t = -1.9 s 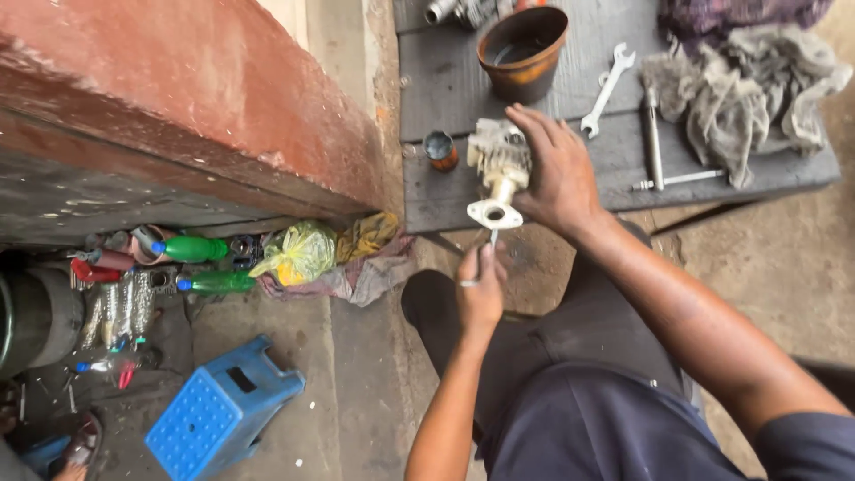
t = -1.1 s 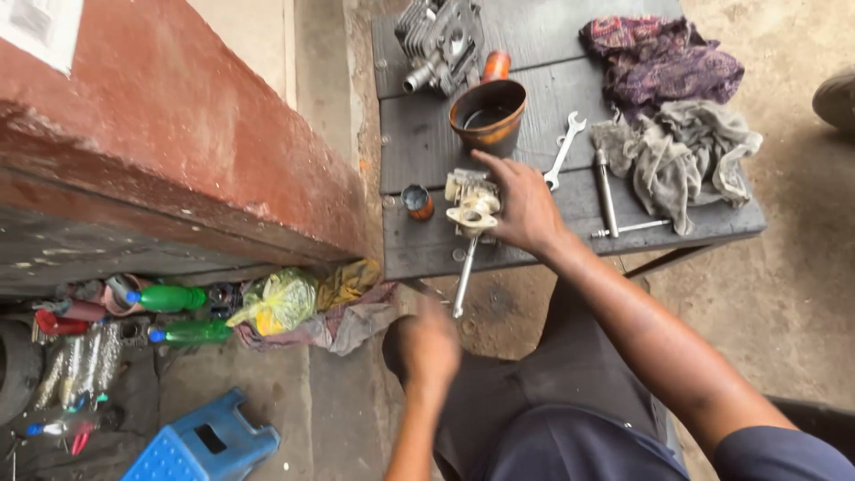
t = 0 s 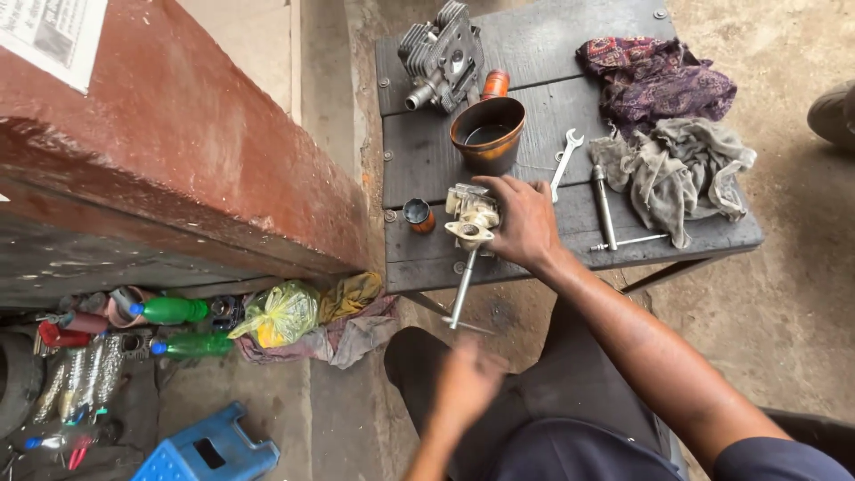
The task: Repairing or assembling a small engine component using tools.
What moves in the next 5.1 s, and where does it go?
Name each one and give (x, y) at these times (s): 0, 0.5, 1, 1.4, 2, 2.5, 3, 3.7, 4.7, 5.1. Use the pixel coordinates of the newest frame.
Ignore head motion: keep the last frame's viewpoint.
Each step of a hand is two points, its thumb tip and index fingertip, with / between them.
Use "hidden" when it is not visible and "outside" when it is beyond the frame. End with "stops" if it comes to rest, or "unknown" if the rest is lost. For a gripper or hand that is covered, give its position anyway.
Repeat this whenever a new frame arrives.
left hand: (484, 355)/(485, 343) (482, 342)/(477, 337) (462, 336)/(417, 301) (496, 353)/(475, 332) (444, 332)/(446, 329) (511, 369)/(492, 335) (475, 341)/(471, 332) (516, 358)/(497, 326) (504, 364)/(501, 340) (527, 379)/(520, 348)

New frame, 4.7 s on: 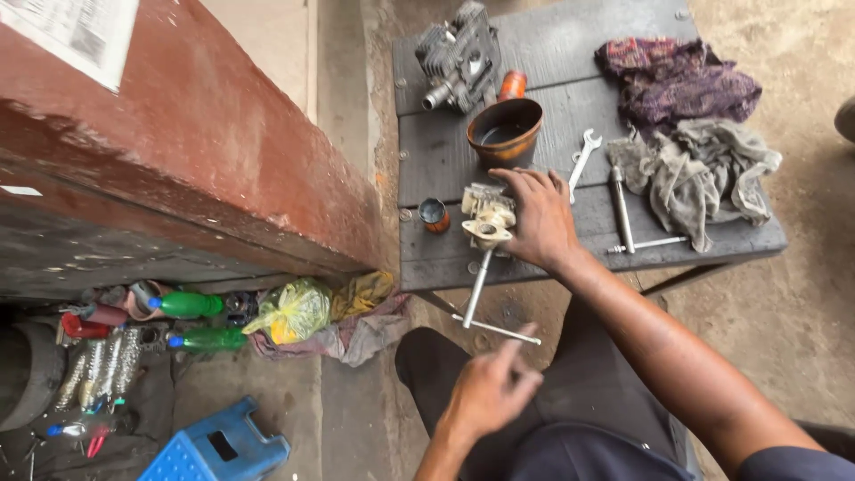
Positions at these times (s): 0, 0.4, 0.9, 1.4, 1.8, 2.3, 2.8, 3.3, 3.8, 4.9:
left hand: (512, 362)/(509, 337) (535, 377)/(529, 346) (433, 316)/(424, 292) (506, 365)/(492, 341) (542, 372)/(516, 330) (484, 341)/(466, 303) (496, 351)/(479, 322) (509, 363)/(510, 340) (442, 316)/(422, 289) (459, 329)/(438, 301)
right hand: (473, 237)/(496, 166) (479, 238)/(490, 179) stops

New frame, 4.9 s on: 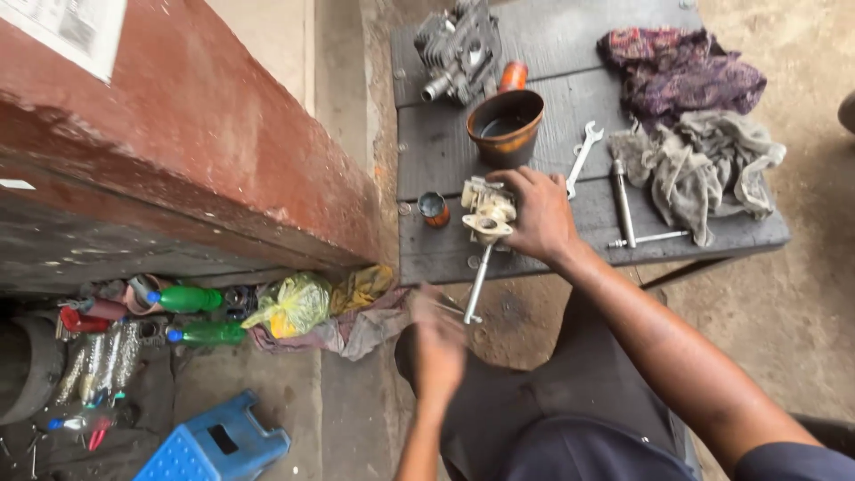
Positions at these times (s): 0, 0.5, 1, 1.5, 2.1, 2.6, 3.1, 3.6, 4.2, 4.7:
left hand: (461, 324)/(440, 296) (473, 329)/(483, 312) (463, 326)/(443, 289) (490, 341)/(473, 316) (475, 331)/(473, 324) (484, 336)/(473, 319) (526, 377)/(519, 334) (439, 329)/(433, 307) (517, 364)/(506, 331) (433, 317)/(422, 290)
right hand: (481, 235)/(490, 178) (482, 234)/(490, 181) (479, 234)/(490, 181) (480, 235)/(491, 180) (479, 233)/(490, 179) (480, 234)/(491, 183) (475, 243)/(488, 159) (476, 241)/(489, 181) stops

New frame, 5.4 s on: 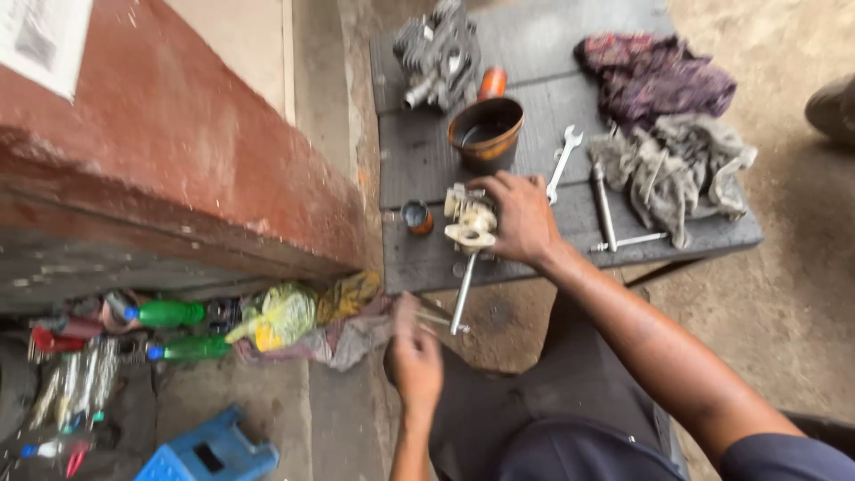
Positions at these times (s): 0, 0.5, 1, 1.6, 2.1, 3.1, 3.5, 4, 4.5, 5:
left hand: (438, 329)/(431, 304) (513, 374)/(501, 328) (450, 333)/(444, 309) (511, 364)/(509, 341) (456, 335)/(454, 330) (529, 382)/(522, 330) (492, 355)/(490, 345) (454, 316)/(457, 306) (453, 297)/(480, 305) (484, 308)/(477, 304)

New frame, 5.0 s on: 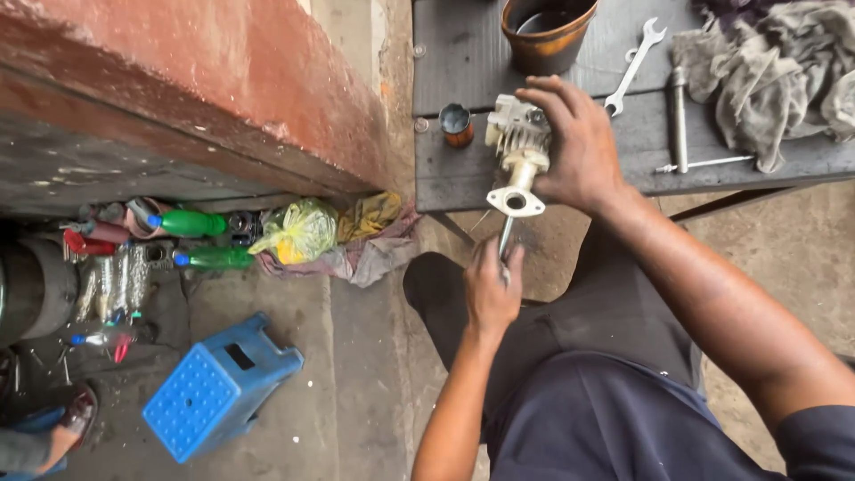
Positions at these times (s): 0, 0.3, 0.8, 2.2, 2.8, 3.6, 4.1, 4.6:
finned engine cylinder with cream intake flange: (518, 144) (518, 147) (518, 144) (513, 134) (513, 123) stops
T-handle socket wrench: (505, 240) (506, 241) (512, 237) (498, 218) (497, 215) stops
left hand: (515, 246)/(506, 243) (502, 235)/(529, 245) (523, 252)/(526, 255) (495, 268)/(498, 260) (568, 298)/(561, 264) (559, 288)/(558, 266) (441, 253)/(441, 225) (460, 253)/(468, 228)
right hand: (507, 176)/(520, 96) (512, 179)/(520, 101) (510, 171)/(520, 94) (502, 158)/(519, 90) (503, 156)/(519, 73) (502, 167)/(514, 80) (500, 162)/(518, 82) (505, 159)/(523, 78)

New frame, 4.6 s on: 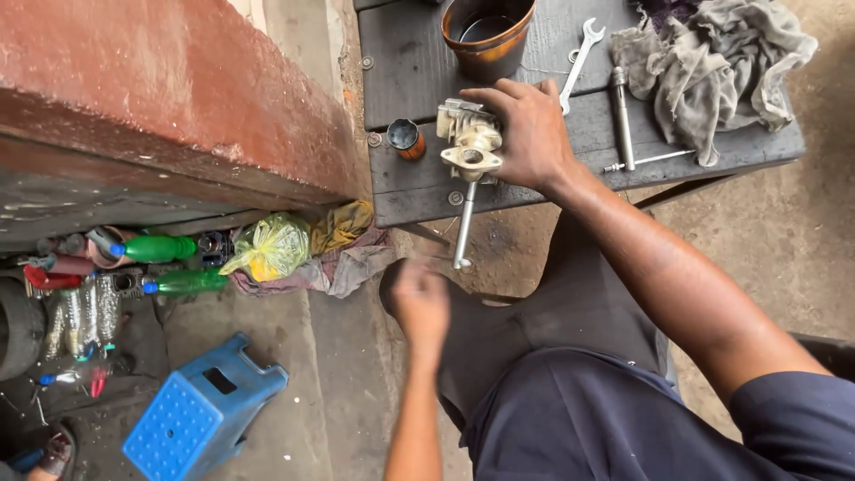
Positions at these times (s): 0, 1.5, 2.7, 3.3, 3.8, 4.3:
finned engine cylinder with cream intake flange: (470, 136) (472, 137) (472, 154) (478, 139) stops
T-handle socket wrench: (465, 224) (470, 226) (475, 251) (482, 234) (479, 210) (478, 216)
left hand: (427, 268)/(432, 243) (410, 268)/(404, 239) (461, 254)/(486, 250) (483, 259)/(494, 254) (471, 241)/(492, 238) (477, 244)/(492, 238)
right hand: (461, 172)/(470, 91) (461, 162)/(474, 96) (471, 181)/(473, 94) (477, 168)/(484, 84) (673, 64)/(691, 42) unknown

